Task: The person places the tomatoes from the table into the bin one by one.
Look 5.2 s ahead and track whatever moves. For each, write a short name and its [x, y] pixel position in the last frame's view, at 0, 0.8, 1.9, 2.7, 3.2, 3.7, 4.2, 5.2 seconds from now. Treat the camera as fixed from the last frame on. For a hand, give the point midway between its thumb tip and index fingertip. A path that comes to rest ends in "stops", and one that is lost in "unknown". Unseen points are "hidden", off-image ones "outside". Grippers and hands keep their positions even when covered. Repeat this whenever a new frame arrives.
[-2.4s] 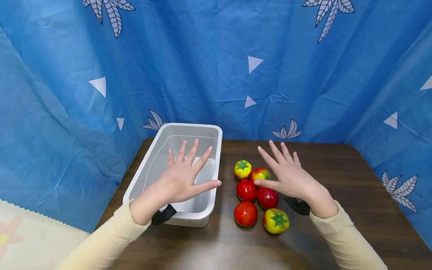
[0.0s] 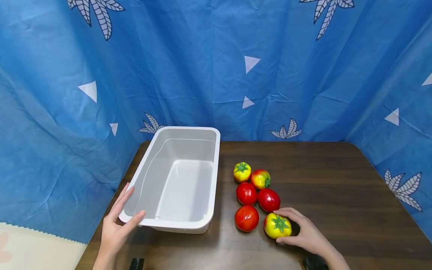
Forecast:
red and yellow tomato: [277, 226] [280, 217] [251, 187] [222, 182] [209, 184] [175, 173] stops
right hand: [276, 228] [278, 219] [250, 190] [220, 183] [208, 185] [216, 186] [225, 194] [239, 217]

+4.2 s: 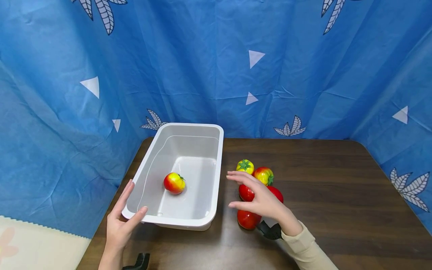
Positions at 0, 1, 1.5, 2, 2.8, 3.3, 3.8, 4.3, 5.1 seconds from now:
orange-red and yellow tomato: [248, 218] [248, 218] [248, 218] [248, 212] [245, 190] [240, 180] [232, 176] [216, 178] [174, 211]
right hand: [228, 192] [241, 214] [240, 218] [241, 210] [238, 188] [233, 177] [225, 173] [209, 176] [212, 180]

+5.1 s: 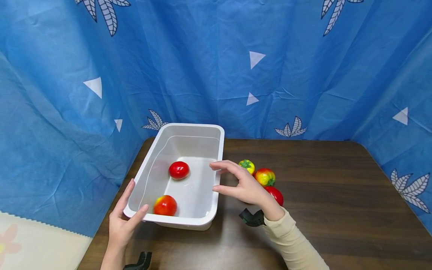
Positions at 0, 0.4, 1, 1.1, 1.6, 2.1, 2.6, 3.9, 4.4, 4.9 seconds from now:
red and yellow tomato: [275, 195] [275, 195] [275, 195] [275, 195] [275, 195] [275, 195] [273, 197] [258, 179] [249, 170] [235, 166]
right hand: [212, 179] [230, 179] [253, 184] [256, 184] [264, 188] [270, 192] [269, 196] [258, 179] [249, 169] [236, 164]

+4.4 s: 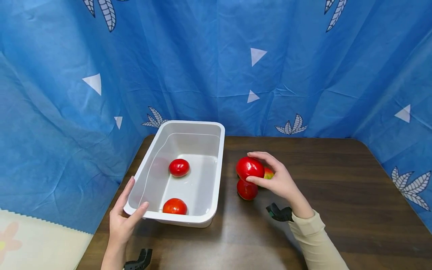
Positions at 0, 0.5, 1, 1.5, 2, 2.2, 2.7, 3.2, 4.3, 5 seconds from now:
red and yellow tomato: [250, 170] [237, 166] [224, 169] [213, 175] [207, 177] [197, 176] stops
right hand: [249, 167] [236, 163] [223, 166] [210, 173] [208, 176] [210, 177] [219, 176] [226, 177] [240, 182] [242, 186]

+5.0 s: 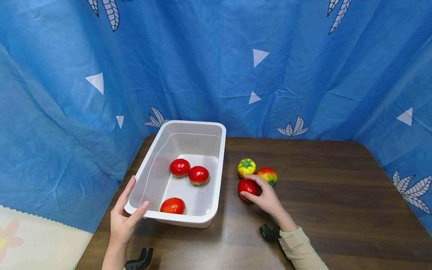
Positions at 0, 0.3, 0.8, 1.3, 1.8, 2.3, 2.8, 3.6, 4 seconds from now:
red and yellow tomato: [248, 190] [248, 191] [245, 192] [246, 185] [245, 178] [242, 172] [234, 172] [218, 176] [211, 178]
right hand: [243, 186] [242, 189] [241, 191] [242, 184] [242, 176] [239, 170] [230, 168] [214, 173] [207, 175]

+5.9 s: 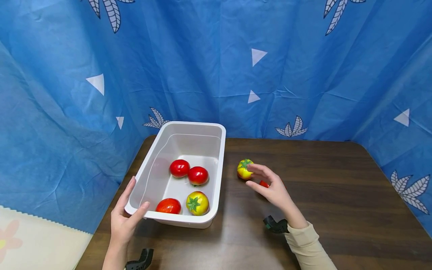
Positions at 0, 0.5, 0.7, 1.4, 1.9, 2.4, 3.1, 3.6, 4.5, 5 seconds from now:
red and yellow tomato: [265, 185] [265, 185] [265, 185] [270, 187] [270, 187] [269, 183] [264, 175] [250, 168] [226, 170] [217, 173]
right hand: [249, 176] [267, 176] [270, 177] [270, 185] [269, 185] [269, 181] [263, 173] [250, 166] [222, 167] [212, 171]

